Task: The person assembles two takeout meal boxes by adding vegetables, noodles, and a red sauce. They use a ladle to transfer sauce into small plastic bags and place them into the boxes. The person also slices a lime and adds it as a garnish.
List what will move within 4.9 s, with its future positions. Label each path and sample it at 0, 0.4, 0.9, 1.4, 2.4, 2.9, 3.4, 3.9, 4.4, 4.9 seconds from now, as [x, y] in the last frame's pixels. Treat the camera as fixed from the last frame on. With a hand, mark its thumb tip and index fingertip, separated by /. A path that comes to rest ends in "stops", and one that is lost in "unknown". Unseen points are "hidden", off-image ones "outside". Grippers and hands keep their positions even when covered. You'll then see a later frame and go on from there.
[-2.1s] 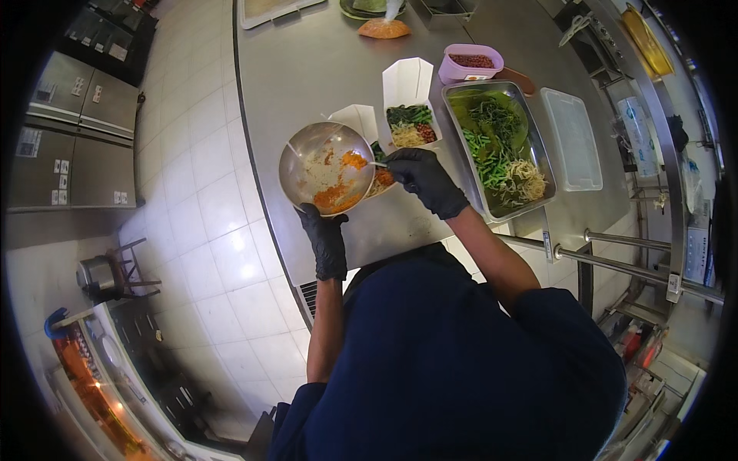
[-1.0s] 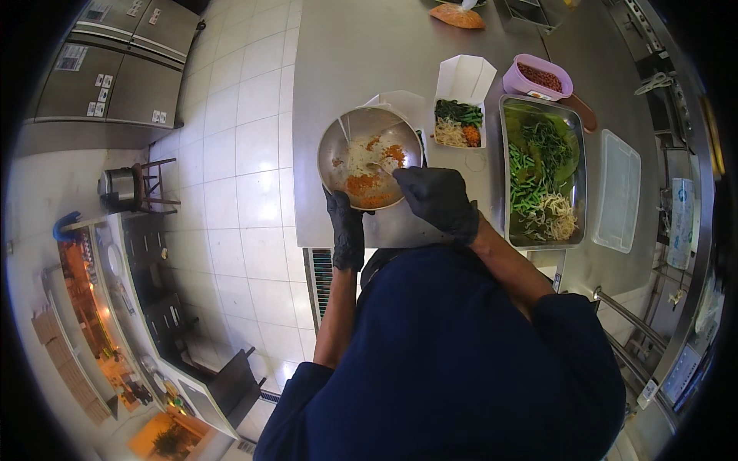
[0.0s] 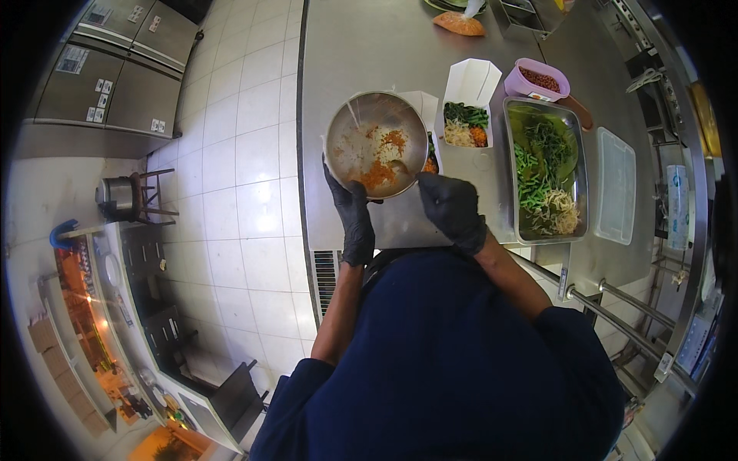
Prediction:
steel mixing bowl: [376, 145] [379, 152] [359, 158] [408, 179] [551, 42] [548, 54] [534, 53] stops
metal spoon: [407, 172] [392, 178] [486, 134] [446, 177] [557, 70] [544, 73] hidden hidden hidden hidden
left hand: [356, 174]/[328, 158] [354, 178]/[332, 167] [339, 186]/[345, 179] [377, 193]/[380, 191] [403, 151]/[397, 142] [362, 250]/[357, 244] [382, 285]/[378, 286] [374, 303]/[372, 303] [311, 322]/[314, 320] [246, 266]/[247, 262]
right hand: [422, 186]/[416, 181] [409, 182]/[404, 182] [492, 139]/[492, 138] [452, 186]/[453, 179] [570, 65]/[565, 62] [557, 85]/[559, 84] [558, 73]/[560, 76] [501, 150]/[493, 138] [365, 292]/[370, 288] [284, 246]/[293, 236]

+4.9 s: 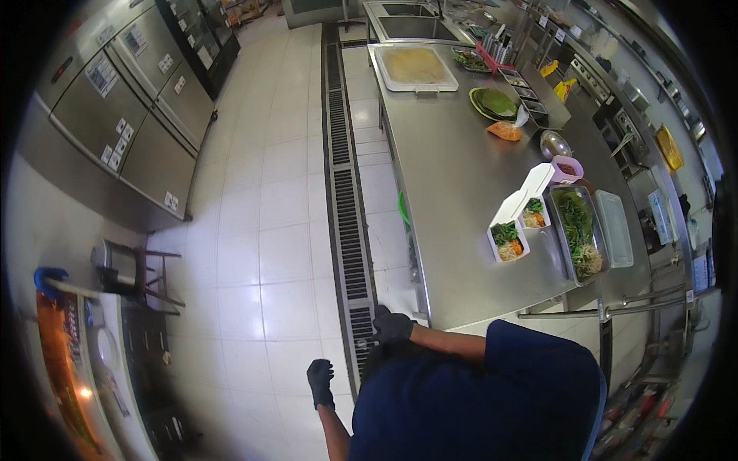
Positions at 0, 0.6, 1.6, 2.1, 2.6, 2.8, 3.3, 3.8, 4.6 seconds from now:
black-handled knife: hidden hidden hidden hidden hidden hidden hidden [509, 30] [425, 71]
left hand: [327, 365]/[328, 361] [280, 297]/[283, 299] [298, 93]/[300, 93] [374, 58]/[376, 56] [422, 36]/[424, 35] [466, 30]/[470, 29] [495, 43]/[498, 43] [506, 37]/[507, 38] [418, 69]/[418, 73]
right hand: [375, 340]/[379, 329] [358, 262]/[359, 260] [422, 95]/[427, 98] [547, 115]/[551, 115] [542, 123]/[549, 123] [543, 116]/[551, 116] [535, 117]/[540, 115] [533, 109]/[540, 105] [413, 78]/[419, 79]

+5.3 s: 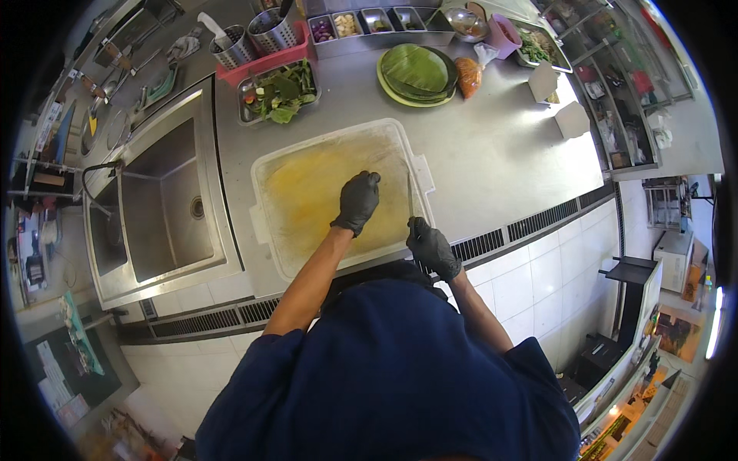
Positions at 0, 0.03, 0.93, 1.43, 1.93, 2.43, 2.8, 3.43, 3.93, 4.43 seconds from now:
black-handled knife: [411, 205] [411, 205] [390, 210] [394, 209] [399, 214] [394, 206] [399, 222] [393, 174] stops
left hand: [378, 185]/[377, 178] [377, 187]/[376, 181] [372, 193]/[369, 186] [385, 199]/[383, 192] [385, 199]/[386, 191] [386, 201]/[387, 194] [386, 200]/[385, 193] [398, 206]/[394, 193] [373, 197]/[369, 190] [470, 180]/[467, 170]
right hand: [414, 232]/[413, 223] [414, 234]/[413, 225] [393, 237]/[391, 220] [402, 236]/[404, 229] [405, 241]/[409, 228] [402, 229]/[406, 220] [404, 251]/[411, 243] [414, 195]/[419, 183] [440, 192]/[442, 182] [473, 172]/[466, 170]

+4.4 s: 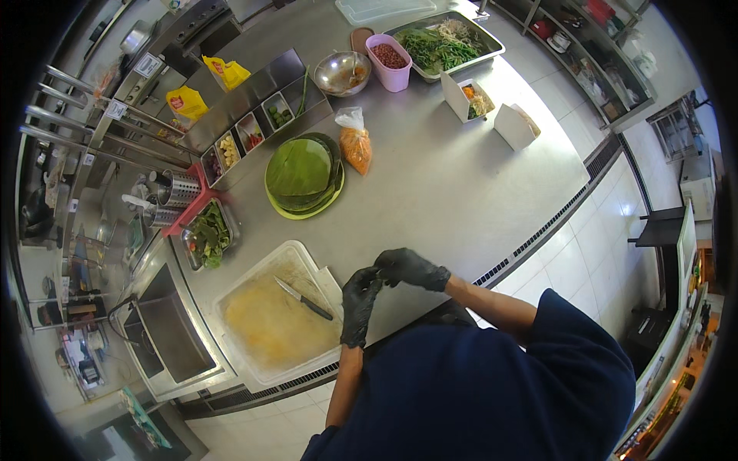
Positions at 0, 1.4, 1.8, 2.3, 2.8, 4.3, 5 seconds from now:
lime half: hidden [468, 208] [473, 203] [479, 80] hidden [462, 94] [462, 94]
left hand: [380, 282]/[377, 271] [474, 210]/[463, 205] [478, 204]/[466, 201] [477, 87]/[468, 76] [454, 96]/[450, 97] [430, 156]/[422, 155] [435, 156]/[426, 158]
right hand: [382, 274]/[377, 270] [509, 127]/[506, 113] [506, 130]/[504, 116] [542, 122]/[543, 114] [555, 131]/[555, 126] [494, 83]/[489, 79] [431, 7]/[434, 8]

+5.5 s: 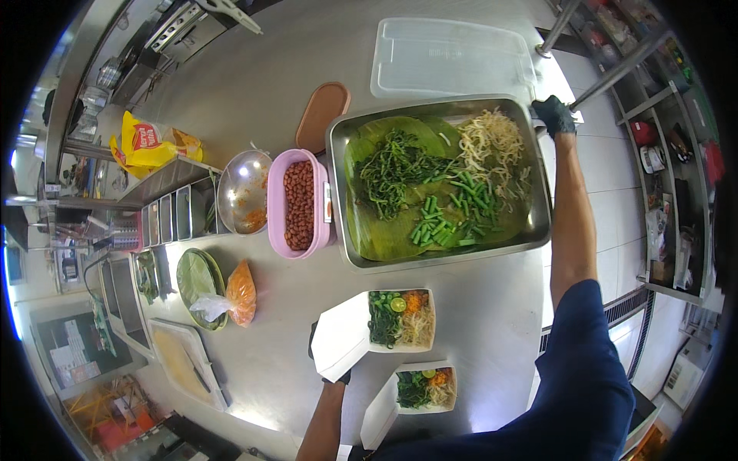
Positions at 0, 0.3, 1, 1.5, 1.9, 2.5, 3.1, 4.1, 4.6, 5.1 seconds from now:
white takeout box: [420, 388] [420, 388] [420, 388] [420, 388] [420, 388] [420, 388] [420, 388] [420, 388] [420, 388] [378, 396]
clear plastic lid: [453, 61] [471, 60] [440, 169] [425, 179] stops
brown oval lid: [323, 116] [323, 116] [323, 116] [323, 116] [340, 103] [335, 109] [308, 92] [289, 185] [275, 196] [275, 196]
lime half: [429, 372] [429, 372] [429, 372] [429, 372] [429, 372] [429, 372] [429, 372] [429, 372] [429, 372] [395, 391]
left hand: [344, 330]/[335, 326] [345, 325]/[336, 321] [351, 316]/[339, 314] [344, 316]/[339, 316] [349, 319]/[343, 319] [351, 322]/[340, 318] [351, 320]/[344, 317] [353, 315]/[350, 317] [357, 315]/[352, 311] [366, 399]/[364, 382]
right hand: [534, 110]/[540, 109] [545, 101]/[542, 105] [550, 201]/[548, 184] [392, 99]/[404, 72] [358, 69]/[359, 67] [327, 108]/[322, 86] [282, 81]/[282, 68] [276, 219]/[269, 169] [426, 288]/[429, 262] [430, 374]/[433, 362]

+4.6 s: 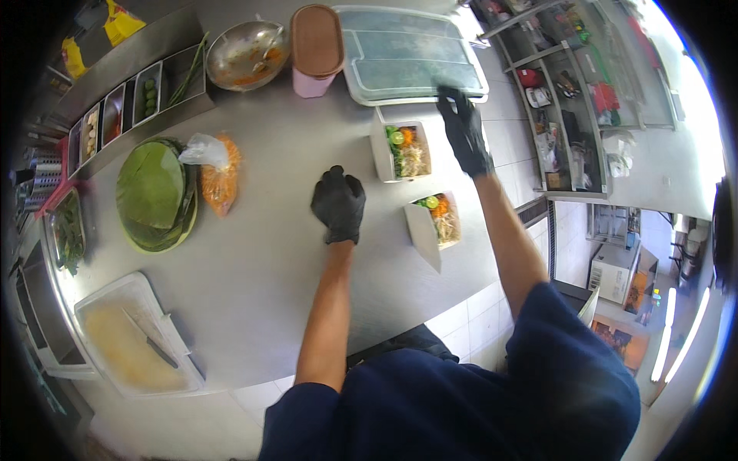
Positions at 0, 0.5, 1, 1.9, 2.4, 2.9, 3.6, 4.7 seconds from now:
white takeout box: [434, 222] [397, 249] [389, 253] [387, 247] [401, 248] [404, 247] [445, 254] [529, 282]
white takeout box: [402, 151] [402, 151] [402, 151] [394, 145] [471, 250] [472, 261] [469, 266] [531, 309]
lime half: [432, 202] [409, 236] [405, 242] [404, 238] [412, 250] [416, 247] [448, 265] [520, 293]
lime half: [395, 137] [395, 137] [395, 137] [402, 138] [480, 251] [479, 265] [472, 273] [529, 315]
left hand: [347, 178]/[342, 174] [372, 278]/[362, 261] [352, 271]/[343, 256] [352, 243]/[350, 245] [374, 225]/[354, 214] [370, 238]/[362, 214] [414, 224]/[407, 220] [525, 245]/[515, 251]
right hand: [436, 105]/[432, 90] [429, 217]/[423, 213] [405, 165]/[407, 167] [422, 138]/[415, 135] [482, 264]/[481, 258] [470, 278]/[464, 274] [461, 290]/[463, 269] [512, 329]/[513, 315]

